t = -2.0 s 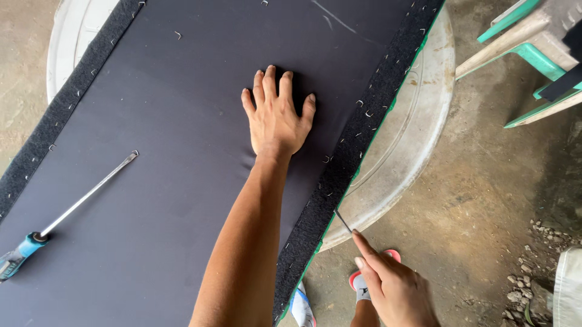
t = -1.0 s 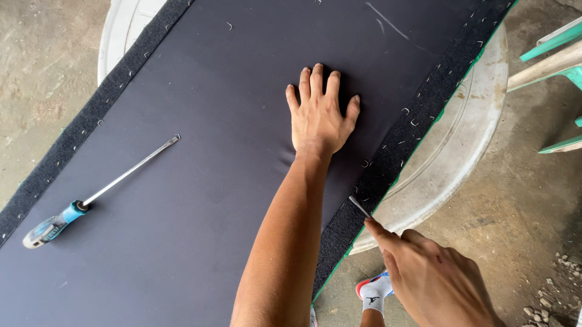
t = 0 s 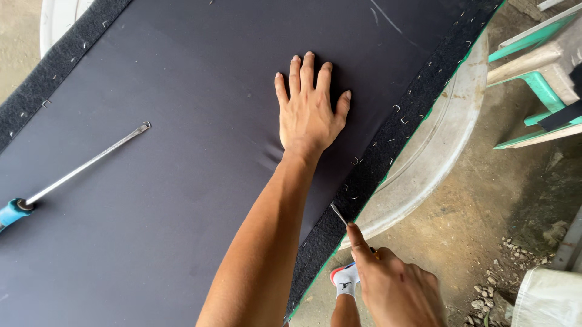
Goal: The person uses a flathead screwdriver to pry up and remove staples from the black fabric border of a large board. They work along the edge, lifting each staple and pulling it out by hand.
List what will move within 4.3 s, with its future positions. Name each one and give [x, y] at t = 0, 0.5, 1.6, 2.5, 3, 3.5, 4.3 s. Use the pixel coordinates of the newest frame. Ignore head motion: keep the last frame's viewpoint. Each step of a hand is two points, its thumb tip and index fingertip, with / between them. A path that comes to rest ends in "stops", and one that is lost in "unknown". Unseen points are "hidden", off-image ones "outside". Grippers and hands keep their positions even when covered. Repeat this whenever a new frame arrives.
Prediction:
small dark-handled flathead screwdriver: [347, 225] [346, 230] [347, 224] [344, 231] [345, 241] [346, 261] [362, 255]
left hand: [347, 93]/[325, 64] [341, 92]/[320, 62] [340, 96]/[324, 67] [339, 98]/[323, 68] [331, 119]/[321, 86] [314, 270]/[298, 240] [297, 267]/[278, 238]
right hand: [363, 264]/[356, 224] [354, 270]/[353, 227] [355, 263]/[354, 223] [355, 275]/[350, 231] [360, 271]/[354, 239] [352, 292]/[356, 243] [374, 272]/[369, 246]

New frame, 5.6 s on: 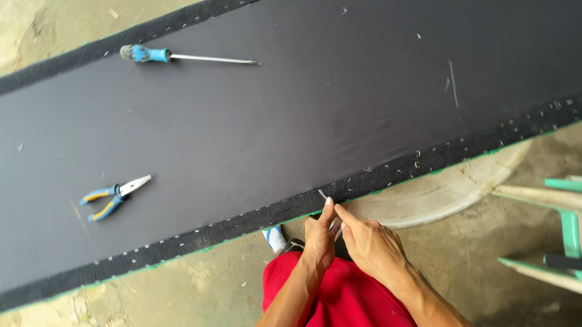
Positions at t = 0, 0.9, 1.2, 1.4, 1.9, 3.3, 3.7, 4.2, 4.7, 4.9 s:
small dark-handled flathead screwdriver: [336, 210] [335, 223] [339, 222] [341, 218] [335, 228] [344, 234] [344, 235] [337, 237] [338, 236] [333, 244]
left hand: [329, 202]/[333, 202] [325, 203]/[333, 211] [325, 201]/[335, 204] [328, 203]/[325, 202] [321, 206]/[329, 206] [330, 221]/[313, 211] [330, 220]/[314, 213] [326, 219]/[322, 213] [325, 215]/[328, 213] [318, 215]/[330, 214]
right hand: [348, 227]/[340, 205] [341, 237]/[334, 211] [348, 233]/[338, 209] [348, 226]/[335, 205] [341, 241]/[336, 214] [355, 250]/[343, 229] [351, 244]/[341, 229] [340, 252]/[337, 228] [338, 245]/[340, 233] [336, 240]/[327, 251]

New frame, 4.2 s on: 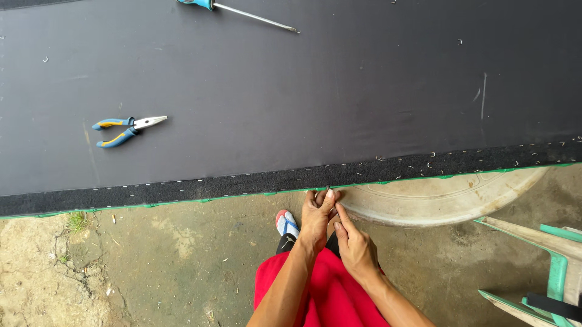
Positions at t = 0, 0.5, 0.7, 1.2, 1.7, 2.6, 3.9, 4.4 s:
small dark-handled flathead screwdriver: [337, 212] [338, 212] [332, 217] [339, 212] [332, 189] [323, 197] stops
left hand: [331, 191]/[327, 188] [331, 188]/[332, 189] [324, 185]/[335, 190] [315, 179]/[327, 187] [320, 180]/[313, 182] [318, 173]/[300, 173] [319, 174]/[311, 171] [317, 174]/[294, 175]
right hand: [337, 224]/[339, 202] [336, 219]/[340, 210] [336, 214]/[324, 224] [338, 202]/[326, 208] [338, 202]/[335, 182] [324, 198]/[324, 177] [323, 203]/[324, 180] [324, 204]/[325, 183]

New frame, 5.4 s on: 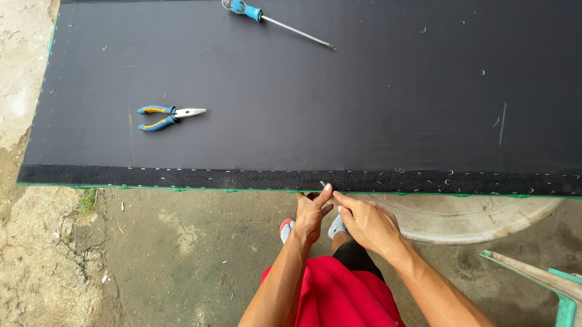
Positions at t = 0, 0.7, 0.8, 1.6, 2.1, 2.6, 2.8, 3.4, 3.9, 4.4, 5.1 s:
small dark-handled flathead screwdriver: [337, 200] [337, 202] [335, 204] [334, 196] [325, 196] [326, 198] [326, 197] [335, 204] [338, 206] stops
left hand: [330, 186]/[310, 185] [330, 185]/[304, 183] [330, 186]/[308, 180] [313, 179]/[298, 176] [298, 174]/[290, 169] [301, 172]/[290, 170] [301, 171]/[291, 173] [325, 192]/[304, 184] [331, 196]/[313, 187] stops
right hand: [341, 208]/[336, 192] [340, 208]/[336, 192] [337, 212]/[335, 193] [338, 201]/[335, 189] [322, 215]/[326, 192] [330, 214]/[331, 194] [324, 203]/[325, 188] [342, 226]/[338, 204] [342, 223]/[338, 202] [343, 221]/[340, 202] [345, 212]/[339, 199]

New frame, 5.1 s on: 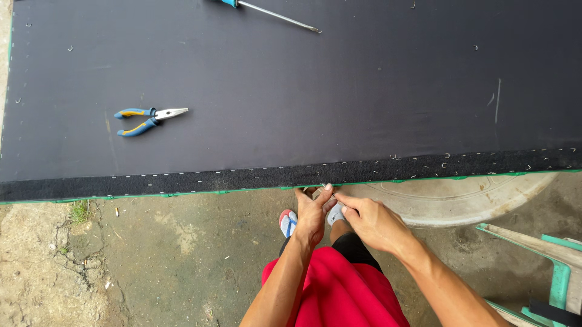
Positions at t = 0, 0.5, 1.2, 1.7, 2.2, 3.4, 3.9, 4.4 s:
small dark-handled flathead screwdriver: [338, 198] [340, 199] [334, 201] [340, 211] [345, 200] [337, 200] [333, 197] [331, 202]
left hand: [330, 187]/[310, 179] [329, 187]/[313, 181] [326, 186]/[313, 179] [306, 168]/[295, 166] [306, 171]/[300, 167] [314, 184]/[300, 177] [286, 165]/[294, 165] [287, 165]/[289, 164]
right hand: [343, 206]/[336, 193] [349, 205]/[338, 192] [335, 220]/[336, 196] [345, 222]/[340, 203] [355, 213]/[352, 194] [348, 209]/[336, 191] [337, 210]/[332, 193] [328, 213]/[332, 190]

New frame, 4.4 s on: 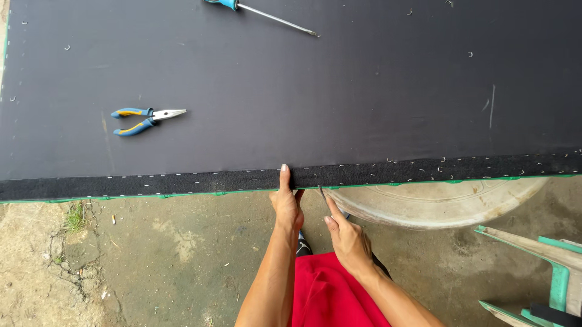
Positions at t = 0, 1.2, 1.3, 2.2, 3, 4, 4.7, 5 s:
small dark-handled flathead screwdriver: [328, 205] [344, 214] [338, 216] [320, 191] [321, 183] [311, 183] [312, 188] [312, 180]
right hand: [325, 217]/[329, 193] [338, 200]/[329, 205] [335, 206]/[321, 209] [321, 207]/[320, 183] [322, 188]/[319, 177] [318, 201]/[316, 187] [312, 208]/[316, 184] [312, 193]/[314, 174]

